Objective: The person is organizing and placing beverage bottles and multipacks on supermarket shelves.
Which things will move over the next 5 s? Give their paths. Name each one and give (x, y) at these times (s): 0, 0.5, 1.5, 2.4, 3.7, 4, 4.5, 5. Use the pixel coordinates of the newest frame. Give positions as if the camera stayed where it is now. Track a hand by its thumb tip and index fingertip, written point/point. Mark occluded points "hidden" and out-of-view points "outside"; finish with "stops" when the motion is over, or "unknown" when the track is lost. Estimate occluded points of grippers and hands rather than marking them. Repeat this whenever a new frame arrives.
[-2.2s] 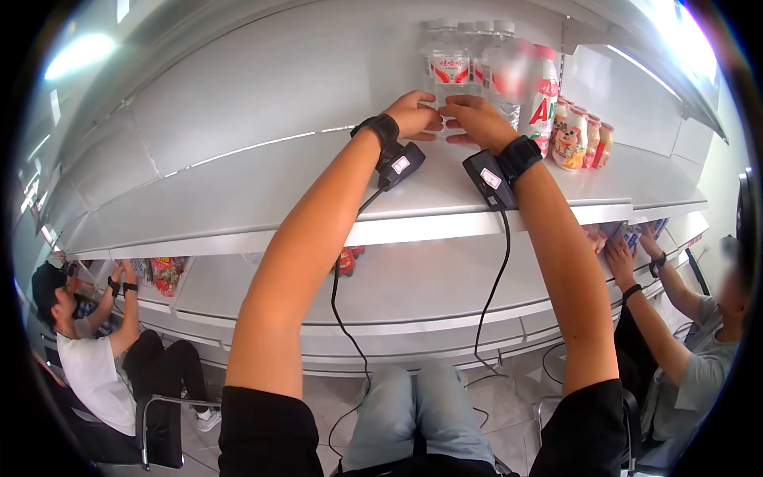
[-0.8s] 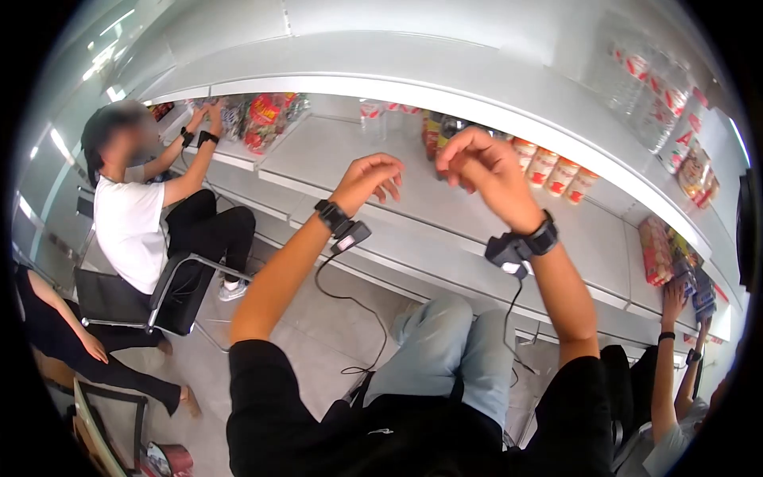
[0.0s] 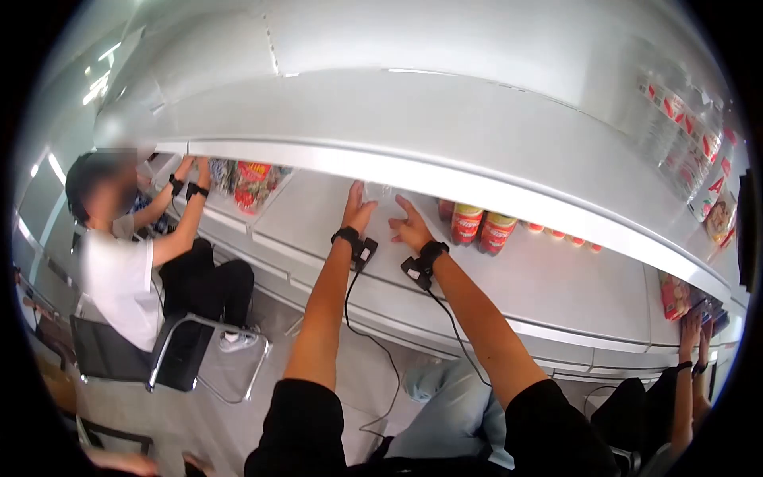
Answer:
clear water bottle with red and white label: (378, 192) (395, 212) hidden (704, 141) (685, 134) stops
left hand: (375, 202)/(360, 181) (384, 205)/(373, 190) (663, 360)/(665, 287) (687, 178)/(664, 130) (700, 136)/(685, 116) (677, 262)/(666, 249) (373, 220)/(364, 203) (372, 182)/(364, 180)
right hand: (390, 222)/(397, 200) (389, 214)/(399, 208) (673, 363)/(697, 301) (699, 202)/(707, 171) (701, 199)/(696, 185) (708, 261)/(699, 249) (413, 263)/(410, 240) (377, 215)/(382, 207)

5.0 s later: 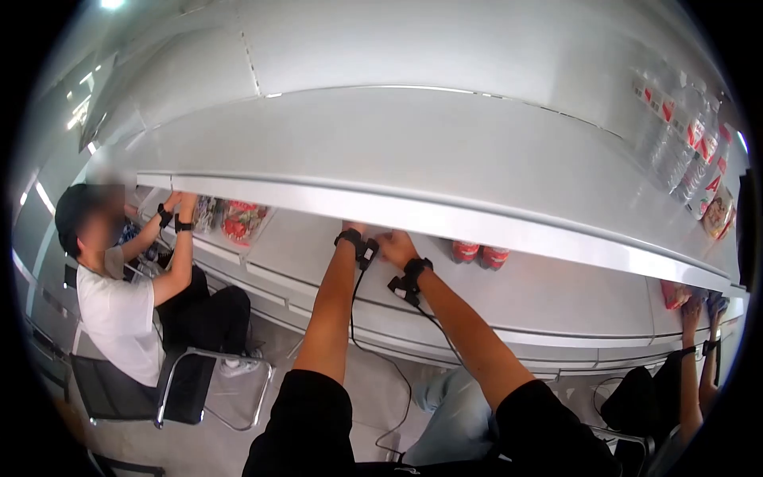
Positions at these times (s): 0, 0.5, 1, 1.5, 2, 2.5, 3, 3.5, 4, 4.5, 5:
clear water bottle with red and white label: hidden hidden (391, 255) (604, 378) (648, 89) (629, 90) (627, 91) stops
left hand: (365, 203)/(357, 201) (372, 210)/(362, 205) (400, 281)/(388, 252) (563, 444)/(571, 376) (696, 137)/(659, 118) (641, 122)/(626, 98) (633, 124)/(608, 101) (616, 133)/(606, 98) (620, 90)/(605, 60) (454, 332)/(453, 339) (379, 232)/(367, 217)
right hand: (375, 238)/(379, 228) (377, 225)/(378, 231) (393, 282)/(406, 249) (598, 465)/(612, 381) (691, 148)/(681, 111) (656, 118)/(648, 105) (657, 133)/(650, 117) (632, 126)/(619, 121) (632, 131)/(616, 115) (593, 401)/(555, 393) (401, 268)/(399, 245)

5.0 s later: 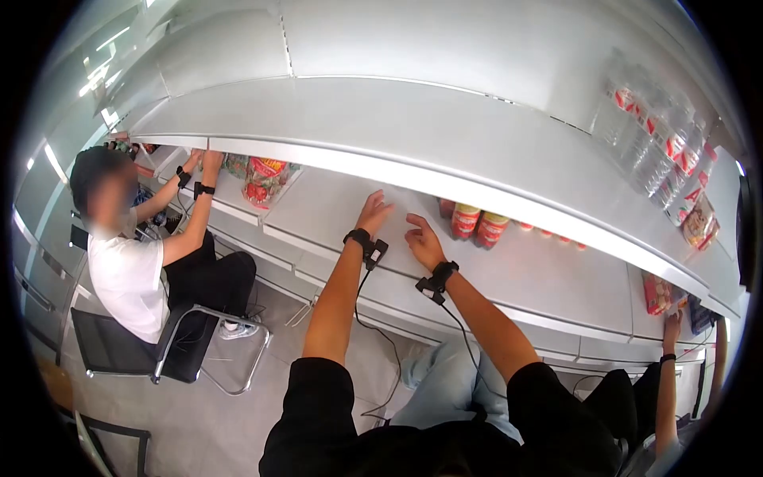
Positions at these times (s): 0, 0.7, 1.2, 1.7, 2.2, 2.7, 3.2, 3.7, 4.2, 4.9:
clear water bottle with red and white label: hidden hidden (405, 240) (626, 290) (652, 110) (631, 115) (625, 109) (631, 113) stops
left hand: (389, 206)/(380, 192) (394, 200)/(384, 187) (413, 275)/(411, 249) (596, 340)/(585, 287) (667, 132)/(640, 120) (636, 138)/(612, 114) (623, 142)/(602, 105) (614, 142)/(608, 121) (619, 138)/(614, 125) (630, 89)/(624, 73)
right hand: (406, 238)/(406, 218) (409, 206)/(412, 203) (417, 280)/(421, 251) (616, 359)/(607, 298) (684, 166)/(666, 144) (646, 149)/(638, 138) (641, 149)/(635, 135) (631, 148)/(628, 137) (630, 149)/(627, 144) (639, 145)/(631, 137)

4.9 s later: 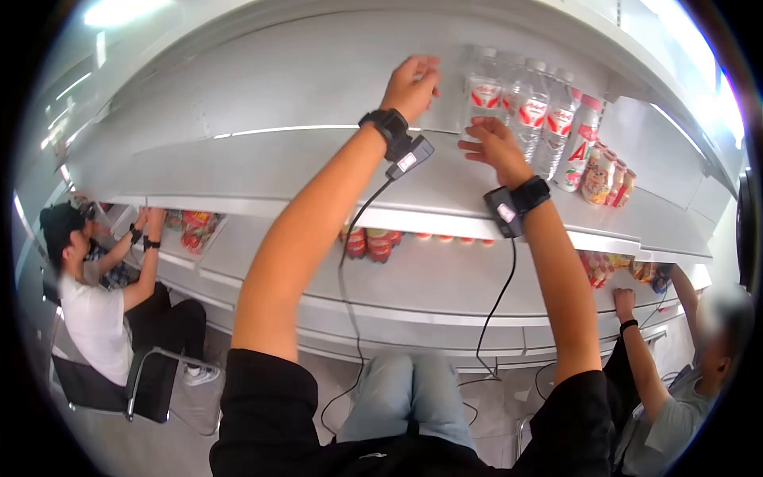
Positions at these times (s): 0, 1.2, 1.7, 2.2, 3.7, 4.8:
clear water bottle with red and white label: hidden hidden (299, 265) (391, 236) (488, 106) (495, 118)
left hand: (440, 77)/(440, 65) (310, 237)/(303, 230) (315, 285)/(308, 268) (390, 314)/(393, 258) (494, 130)/(475, 97) outside
right hand: (471, 124)/(473, 121) (329, 267)/(326, 261) (318, 292)/(327, 267) (405, 313)/(427, 235) (502, 177)/(500, 153) (472, 394)/(466, 388)

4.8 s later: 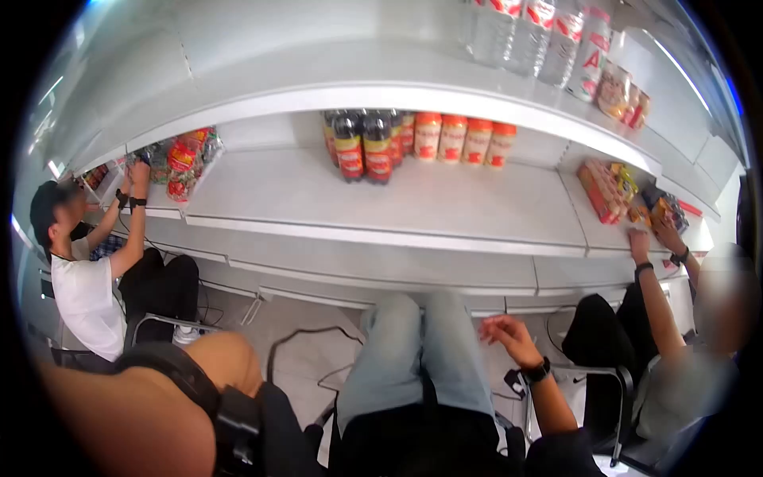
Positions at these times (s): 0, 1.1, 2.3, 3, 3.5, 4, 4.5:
cola bottle with red cap and red-yellow label: (377, 148) (377, 148) (387, 154) (405, 194) (449, 12) outside outside
right hand: (493, 330)/(486, 323) (479, 318)/(473, 313) (384, 188)/(391, 171) (409, 246)/(414, 212) (468, 252)/(462, 125) outside (427, 12)/(436, 3)

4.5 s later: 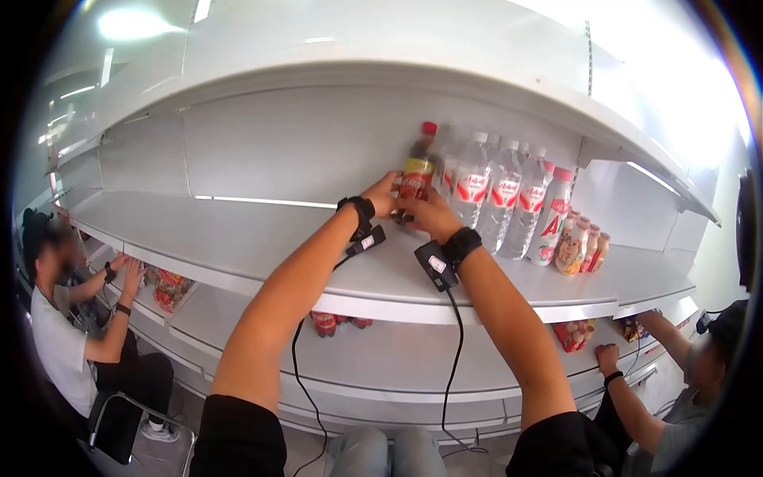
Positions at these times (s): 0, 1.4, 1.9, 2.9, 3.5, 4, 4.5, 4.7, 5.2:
cola bottle with red cap and red-yellow label: (324, 323) (324, 323) (324, 323) (312, 358) (381, 192) (417, 185) (426, 174) (426, 185) (426, 185)
left hand: (410, 203)/(404, 178) (402, 182)/(403, 167) (303, 357)/(307, 359) (310, 389)/(307, 362) (356, 242)/(355, 216) (410, 217)/(400, 198) (421, 211)/(415, 194) (397, 198)/(392, 174) (329, 353)/(333, 343)
right hand: (401, 203)/(411, 187) (406, 194)/(400, 187) (340, 364)/(331, 355) (320, 386)/(332, 368) (376, 235)/(400, 213) (411, 223)/(426, 198) (402, 230)/(407, 214) (420, 214)/(421, 199) (355, 349)/(360, 330)

